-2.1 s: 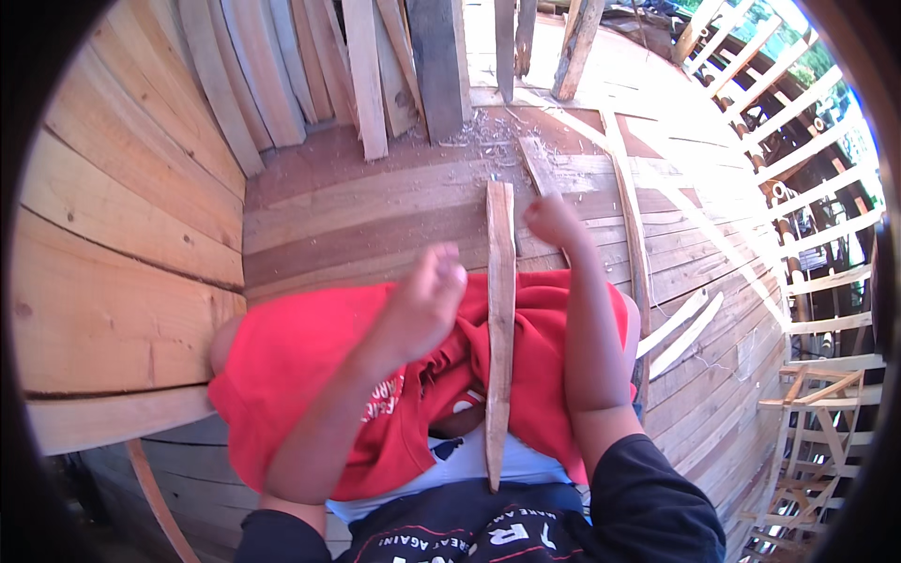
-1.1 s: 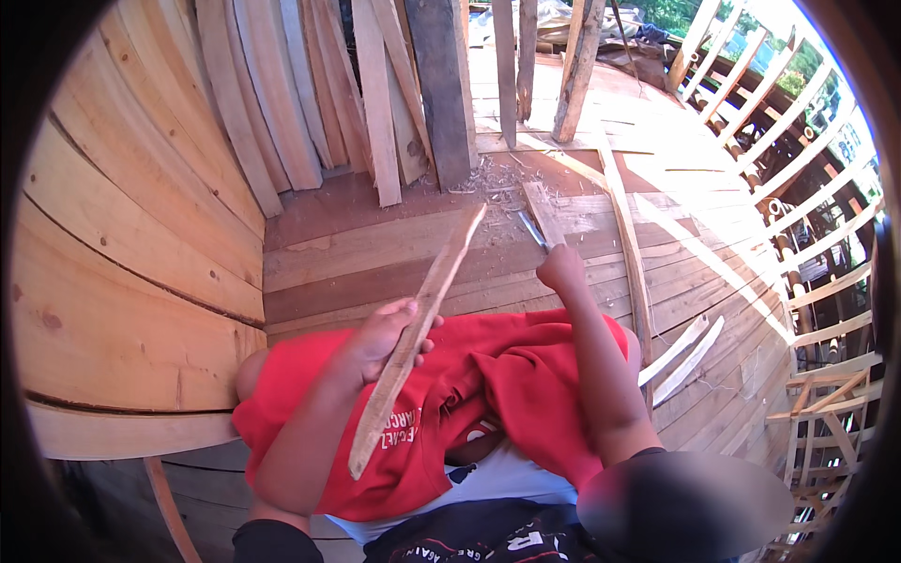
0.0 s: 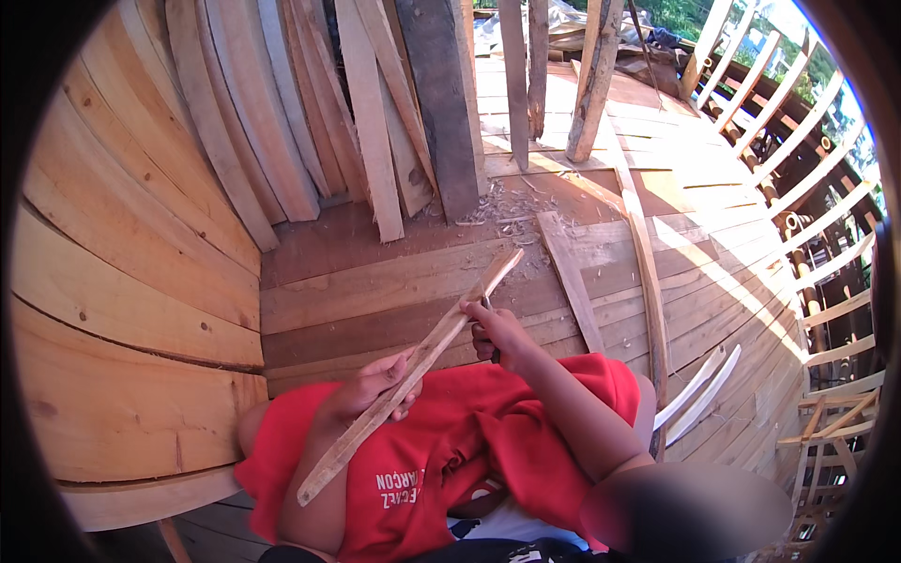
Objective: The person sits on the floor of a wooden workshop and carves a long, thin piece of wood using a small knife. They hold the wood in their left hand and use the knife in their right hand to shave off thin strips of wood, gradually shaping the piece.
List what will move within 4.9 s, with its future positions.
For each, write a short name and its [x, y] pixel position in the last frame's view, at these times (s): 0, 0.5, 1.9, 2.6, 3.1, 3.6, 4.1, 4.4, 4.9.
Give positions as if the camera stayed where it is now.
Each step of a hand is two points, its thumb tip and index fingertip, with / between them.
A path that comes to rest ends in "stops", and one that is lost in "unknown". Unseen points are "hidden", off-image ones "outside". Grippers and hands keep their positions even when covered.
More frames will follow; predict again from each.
long thin wooden stick: [420, 366] [409, 357] [423, 332] [444, 369] [333, 368] [355, 393] [324, 372] [343, 363] [389, 337]
small knife: [489, 312] [511, 362] [466, 293] [523, 302] [410, 326] [482, 303] [412, 322] [451, 299] [494, 274]
left hand: [402, 362]/[429, 352] [412, 416]/[431, 379] [360, 360]/[341, 377] [406, 387]/[374, 392] [321, 335]/[328, 360] [387, 348]/[377, 371] [318, 320]/[335, 352] [330, 314]/[346, 349] [343, 319]/[353, 355]
right hand: [468, 305]/[474, 322] [476, 291]/[476, 309] [479, 296]/[477, 320] [510, 299]/[512, 315] [450, 298]/[455, 320] [500, 291]/[505, 306] [446, 292]/[455, 320] [459, 293]/[469, 317] [478, 283]/[484, 310]

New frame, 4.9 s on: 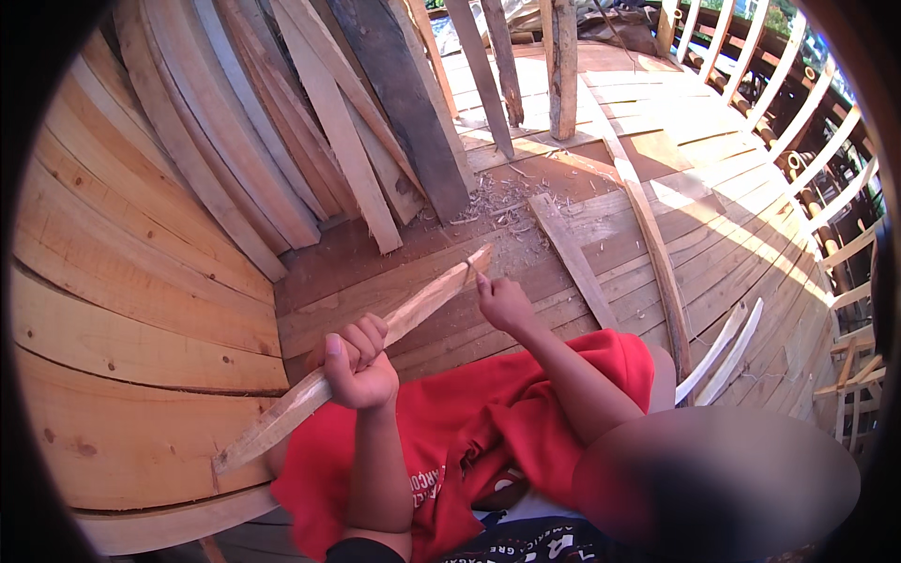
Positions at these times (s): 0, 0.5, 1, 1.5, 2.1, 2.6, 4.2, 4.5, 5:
long thin wooden stick: [365, 350] [350, 340] [281, 378] [186, 433] [191, 530] [220, 471] [319, 358] [320, 364] [326, 369]
small knife: [474, 272] [512, 266] [512, 336] [512, 336] [512, 336] [512, 336] [434, 298] [436, 320] [451, 305]
red sweatshirt with white lettering: [465, 436] [465, 436] [471, 440] [477, 469] [503, 457] [501, 446] [487, 457] stops
left hand: [331, 340]/[348, 371] [302, 330]/[322, 362] [238, 346]/[266, 381] [137, 388]/[164, 418] [116, 501]/[176, 525] [168, 415]/[211, 466] [260, 341]/[281, 364] [267, 356]/[283, 377] [278, 352]/[293, 377]
right hand: [472, 281]/[484, 306] [515, 283]/[529, 285] [619, 343]/[630, 337] [739, 331]/[754, 298] [482, 317]/[493, 296] [496, 403]/[510, 395] [449, 313]/[459, 319] [456, 313]/[471, 332] [472, 310]/[476, 324]

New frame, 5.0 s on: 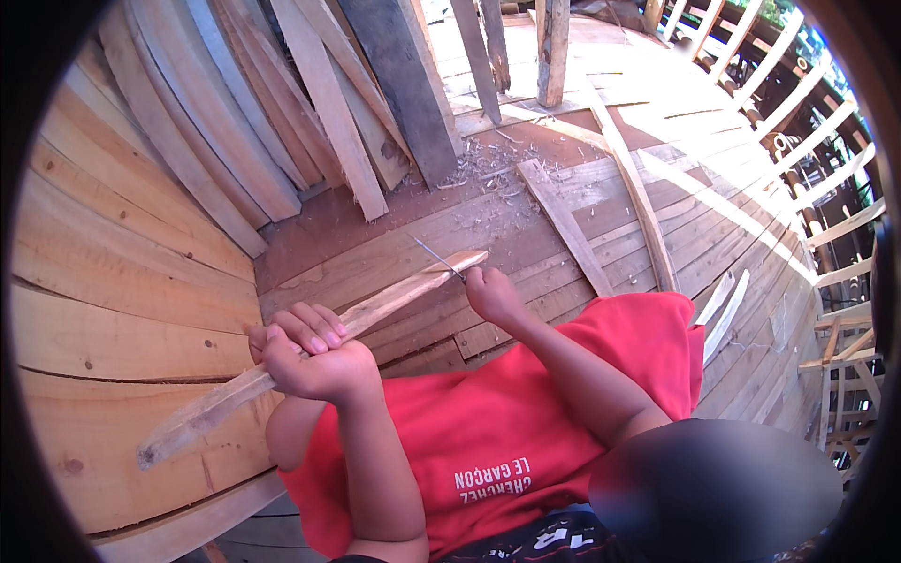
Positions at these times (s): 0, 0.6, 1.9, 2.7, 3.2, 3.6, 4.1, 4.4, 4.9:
long thin wooden stick: [324, 342] [304, 340] [297, 331] [297, 328] [299, 329] [342, 331] [335, 324] [332, 330] [326, 310]
small knife: [450, 269] [424, 274] [742, 197] [595, 203] [469, 219] [419, 258] [431, 254] stops
left hand: [269, 325]/[287, 354] [265, 317]/[285, 345] [286, 287]/[309, 325] [280, 290]/[300, 326] [306, 311]/[321, 329] [348, 345]/[340, 359] [341, 341]/[335, 355] [350, 339]/[341, 352] [348, 305]/[331, 322]
right hand: [468, 276]/[470, 291] [456, 264]/[462, 285] [677, 219]/[632, 202] unknown

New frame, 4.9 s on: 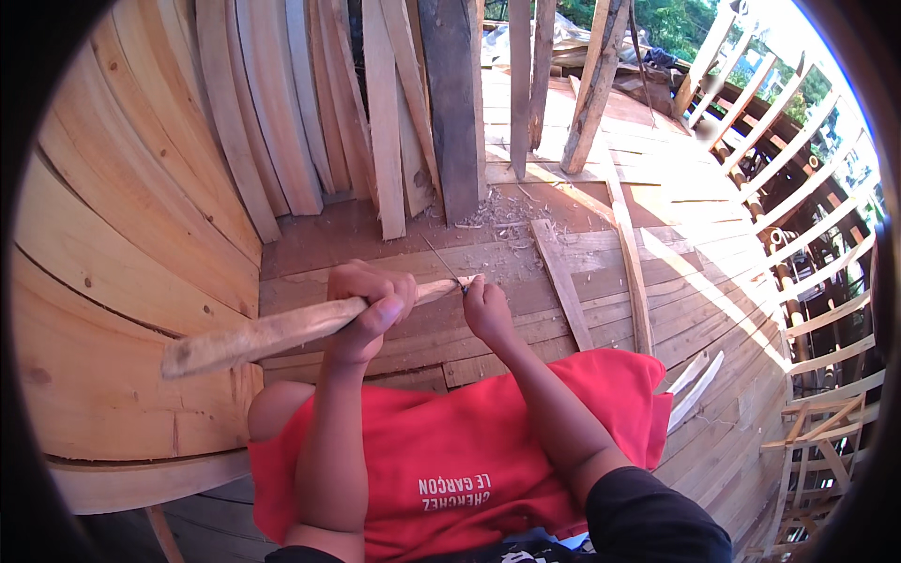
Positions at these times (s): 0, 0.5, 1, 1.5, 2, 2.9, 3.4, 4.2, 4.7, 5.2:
long thin wooden stick: [363, 308] [380, 297] [351, 291] [351, 295] [344, 306] [359, 312] [364, 301] [363, 282] [369, 280] [354, 287]
small knife: [456, 279] [459, 285] [437, 271] [462, 278] [432, 269] [444, 273] [436, 270] [448, 276] [462, 279] [457, 279]
left hand: [390, 307]/[361, 320] [421, 305]/[381, 310] [364, 284]/[346, 306] [369, 285]/[350, 307] [363, 284]/[351, 309] [380, 289]/[368, 321] [394, 289]/[368, 310] [368, 278]/[341, 299] stops
right hand: [470, 279]/[466, 306] [468, 278]/[473, 304] [446, 285]/[455, 311] [464, 285]/[469, 307] [439, 278]/[447, 298] [448, 286]/[458, 304] [453, 283]/[457, 300] [455, 279]/[461, 306] [467, 287]/[471, 309] [460, 288]/[467, 310]

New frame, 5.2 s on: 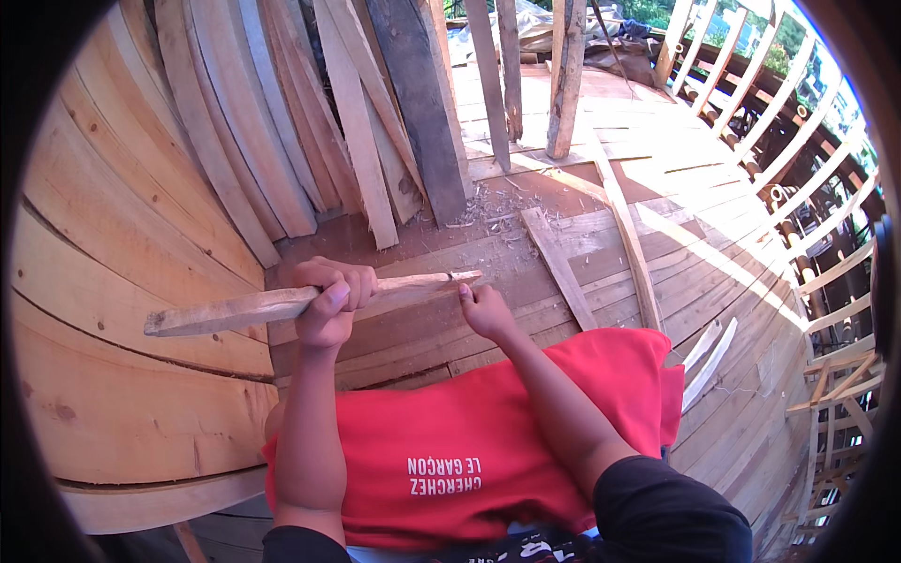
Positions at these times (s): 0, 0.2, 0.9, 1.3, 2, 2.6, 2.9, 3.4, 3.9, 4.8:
long thin wooden stick: [335, 296] [332, 298] [330, 301] [349, 268] [336, 293] [337, 285] [329, 285] [335, 286] [325, 241] [349, 284]
small knife: [452, 277] [448, 276] [456, 277] [458, 262] [439, 271] [472, 273] [469, 272] [489, 278] [438, 262] [463, 277]
left hand: [342, 289]/[324, 307] [350, 294]/[332, 311] [348, 292]/[334, 312] [370, 268]/[349, 280] [365, 287]/[342, 301] [348, 279]/[335, 298] [344, 273]/[330, 294] [346, 278]/[332, 298] [336, 228]/[321, 253] [352, 291]/[327, 299]
right hand: [456, 286]/[466, 307] [455, 288]/[464, 308] [456, 279]/[464, 294] [462, 275]/[466, 296] [463, 278]/[468, 296] [464, 282]/[469, 296] [473, 277]/[477, 297] [478, 281]/[488, 301] [455, 272]/[462, 294] [472, 280]/[474, 298]

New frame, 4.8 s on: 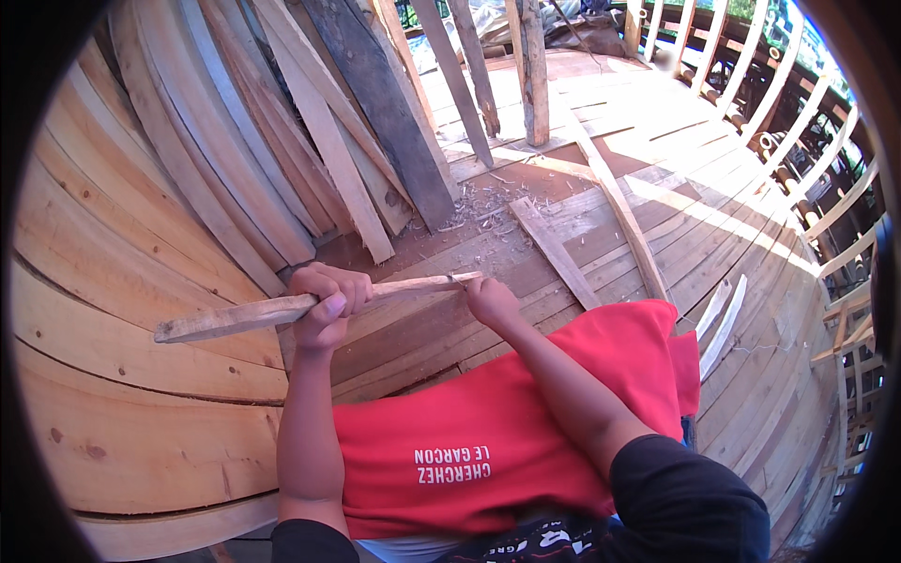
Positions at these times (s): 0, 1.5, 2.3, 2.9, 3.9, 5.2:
long thin wooden stick: [334, 301] [346, 327] [318, 312] [330, 315] [344, 322] [327, 304]
small knife: [453, 279] [457, 284] [433, 281] [451, 276] [473, 275] [450, 275]
left hand: [335, 306]/[317, 318] [373, 329]/[351, 338] [329, 302]/[318, 322] [349, 304]/[334, 325] [364, 316]/[345, 331] [305, 290]/[302, 318]
right hand: [462, 280]/[469, 297] [473, 275]/[481, 291] [459, 278]/[467, 296] [464, 274]/[471, 296] [481, 271]/[485, 292] [444, 275]/[452, 298]

